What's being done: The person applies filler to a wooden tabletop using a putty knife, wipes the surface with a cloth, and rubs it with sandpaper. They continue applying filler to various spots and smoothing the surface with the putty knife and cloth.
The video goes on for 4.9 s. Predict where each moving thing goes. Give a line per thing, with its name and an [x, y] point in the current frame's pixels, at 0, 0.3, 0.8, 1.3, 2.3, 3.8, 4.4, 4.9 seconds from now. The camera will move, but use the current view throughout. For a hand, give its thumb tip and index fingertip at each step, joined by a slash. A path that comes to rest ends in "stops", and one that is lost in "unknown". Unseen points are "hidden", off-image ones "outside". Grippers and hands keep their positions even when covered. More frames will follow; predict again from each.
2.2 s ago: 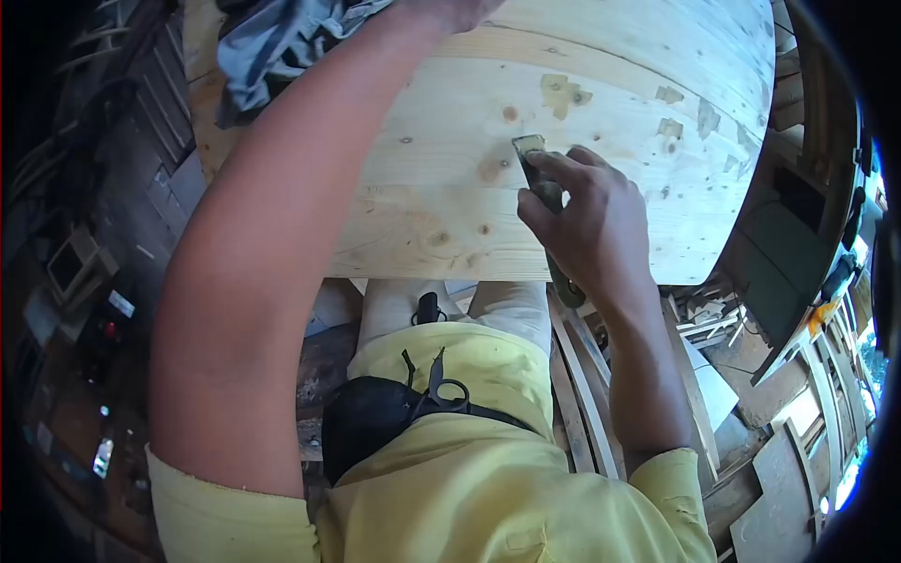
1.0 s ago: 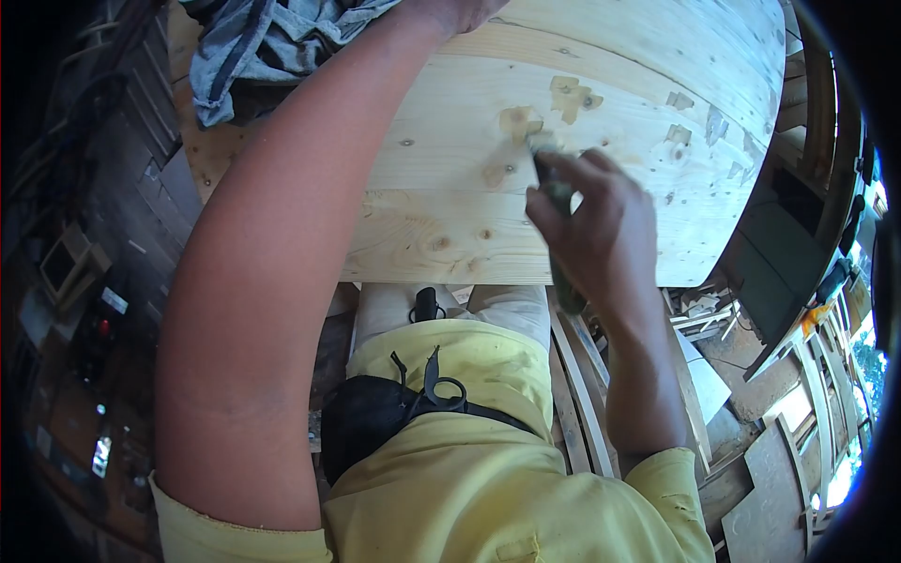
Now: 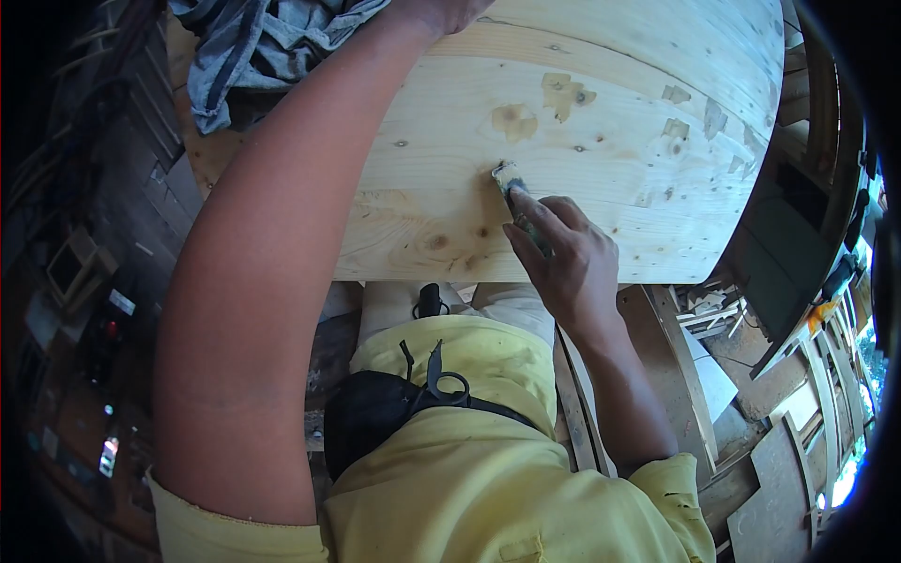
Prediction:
putty knife with dark green handle: [524, 214] [524, 229] [515, 230] [592, 229] [617, 196] [657, 255] [676, 238] [688, 251]
right hand: [513, 231]/[517, 194] [513, 236]/[517, 205] [506, 222]/[519, 210] [581, 224]/[588, 198] [610, 176]/[616, 156] [651, 250]/[657, 226] [673, 233]/[678, 210] [683, 244]/[683, 226]

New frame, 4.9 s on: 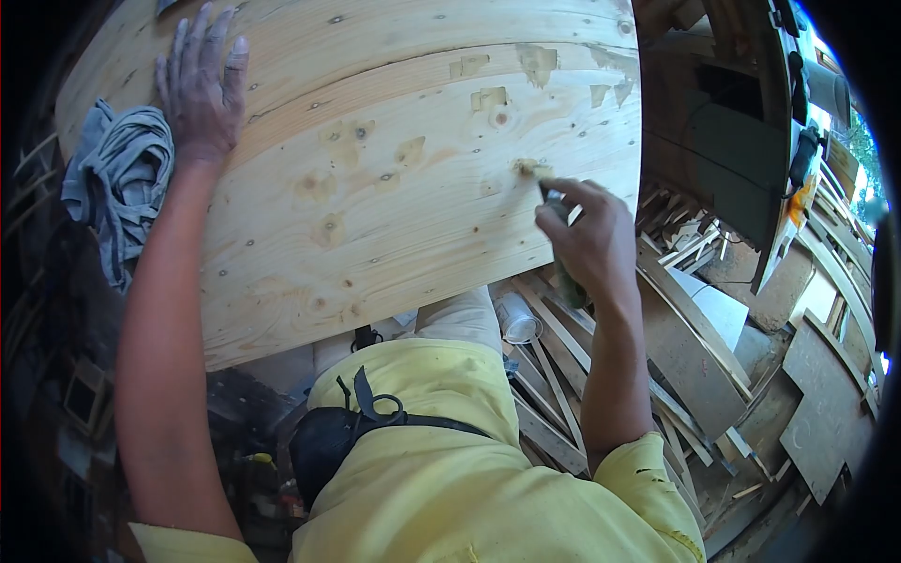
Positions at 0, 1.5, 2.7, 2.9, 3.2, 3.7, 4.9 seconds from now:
putty knife with dark green handle: [558, 218] [535, 176] [590, 138] [579, 128] [565, 125] [613, 213] [619, 183]
right hand: [545, 214]/[545, 193] [517, 158]/[520, 134] [567, 101]/[570, 82] [558, 94]/[562, 81] [542, 96]/[546, 78] [597, 202]/[597, 175] [604, 171]/[607, 155]

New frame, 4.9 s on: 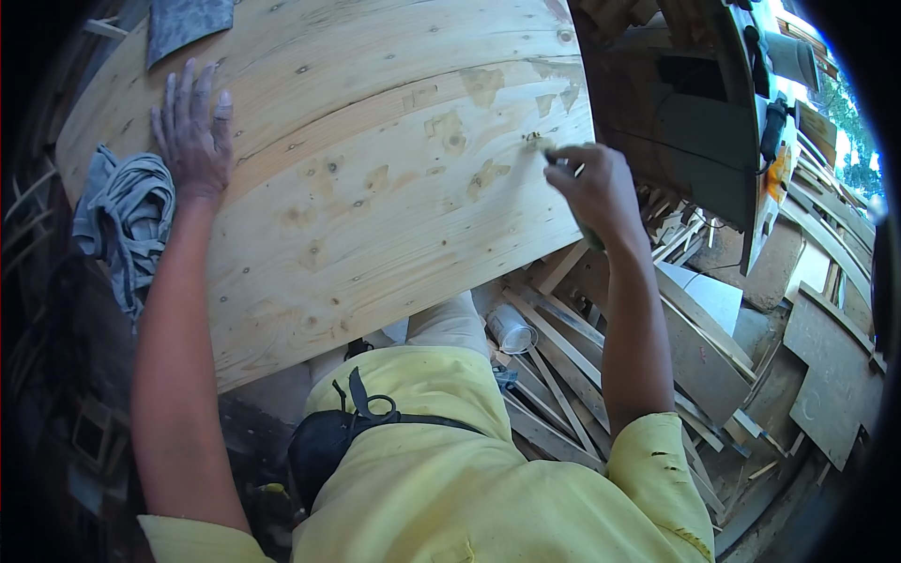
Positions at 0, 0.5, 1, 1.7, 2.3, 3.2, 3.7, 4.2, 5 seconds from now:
putty knife with dark green handle: [569, 183] [574, 175] [568, 192] [467, 293] [471, 294] [520, 275] [521, 262] [544, 308] [505, 291]
right hand: [552, 174]/[556, 159] [558, 161]/[563, 144] [550, 170]/[556, 155] [458, 303]/[464, 279] [463, 301]/[466, 278] [511, 281]/[519, 257] [515, 260]/[522, 240] [548, 298]/[536, 292] [509, 276]/[495, 282]

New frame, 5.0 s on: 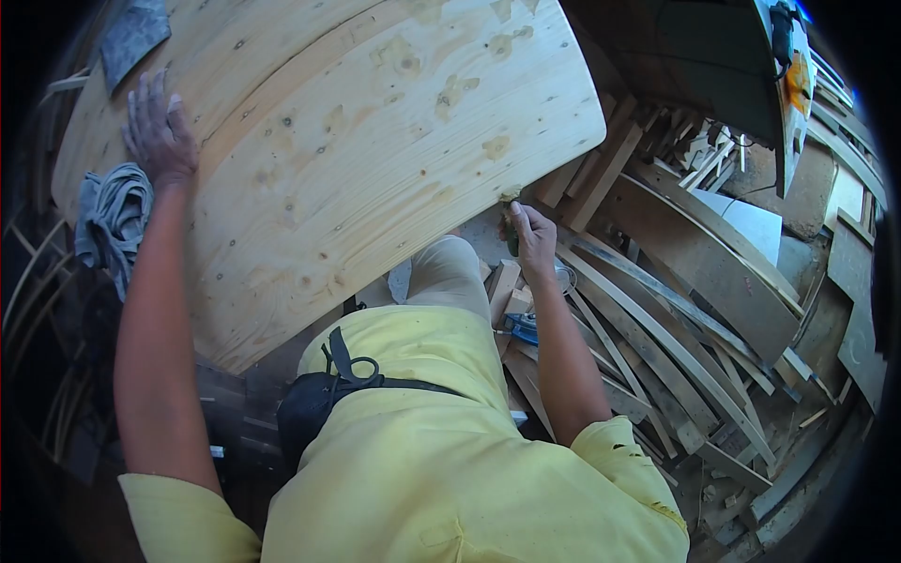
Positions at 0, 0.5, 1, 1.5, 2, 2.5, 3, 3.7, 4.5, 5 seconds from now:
putty knife with dark green handle: [511, 221] [531, 238] [495, 219] [501, 239] [508, 234] [490, 249] [528, 230] [416, 286] [349, 309] [332, 305]
right hand: [512, 203]/[500, 213] [535, 235]/[523, 228] [484, 231]/[497, 200] [493, 256]/[497, 221] [495, 234]/[505, 210] [482, 248]/[490, 222] [515, 226]/[529, 205] [417, 310]/[415, 279] [373, 323]/[350, 303] [349, 327]/[334, 306]

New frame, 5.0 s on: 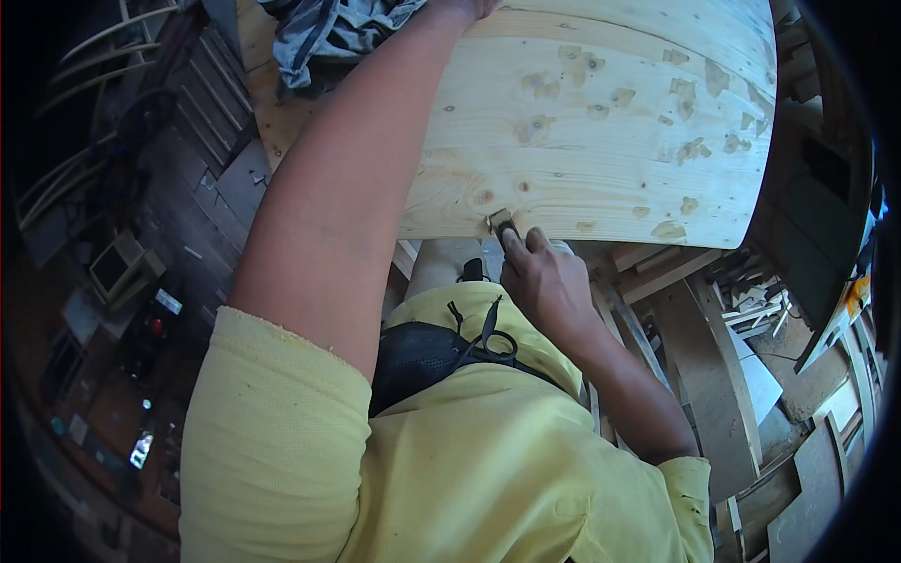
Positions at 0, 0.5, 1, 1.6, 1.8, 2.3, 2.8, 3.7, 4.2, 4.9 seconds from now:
putty knife with dark green handle: [507, 236] [513, 273] [502, 244] [501, 232] [506, 227] [432, 226] [388, 220] [428, 183] [460, 144] [571, 128]
left hand: outside [507, 44]/outside [402, 57]/[398, 10] stops
right hand: [512, 267]/[507, 238] [509, 274]/[512, 250] [495, 261]/[498, 236] [500, 235]/[505, 219] [498, 229]/[505, 215] [440, 234]/[437, 228] [399, 237]/[402, 229] [438, 197]/[436, 183] [459, 154]/[464, 141] [576, 144]/[565, 114]

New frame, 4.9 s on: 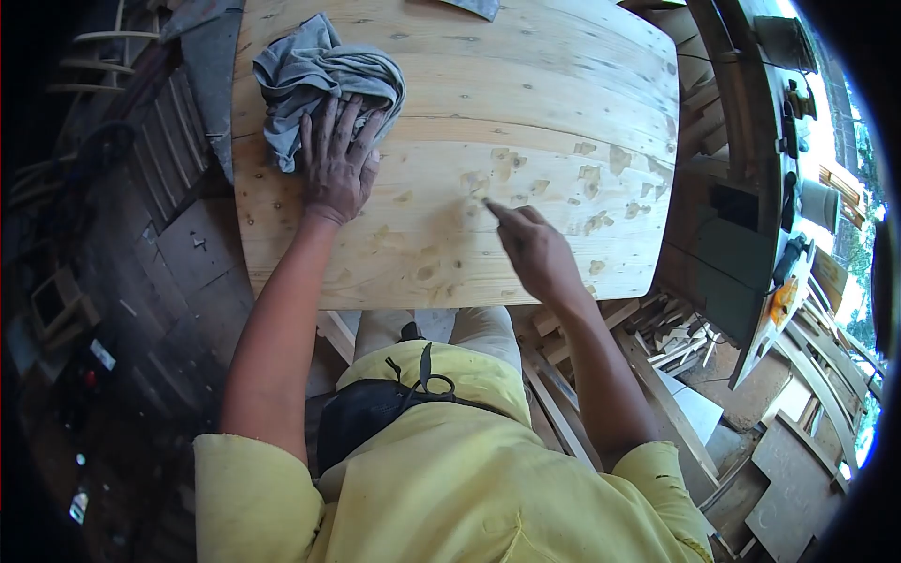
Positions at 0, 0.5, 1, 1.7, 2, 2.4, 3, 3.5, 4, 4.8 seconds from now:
putty knife with dark green handle: [498, 217] [517, 191] [509, 210] [519, 196] [509, 209] [520, 192] [521, 226] [561, 205] [622, 178] [466, 168]
right hand: [501, 229]/[494, 206] [524, 206]/[521, 191] [513, 207]/[526, 225] [518, 212]/[513, 183] [516, 233]/[513, 208] [513, 198]/[512, 185] [513, 229]/[512, 211] [555, 213]/[554, 198] [613, 171]/[614, 159] [458, 174]/[459, 153]

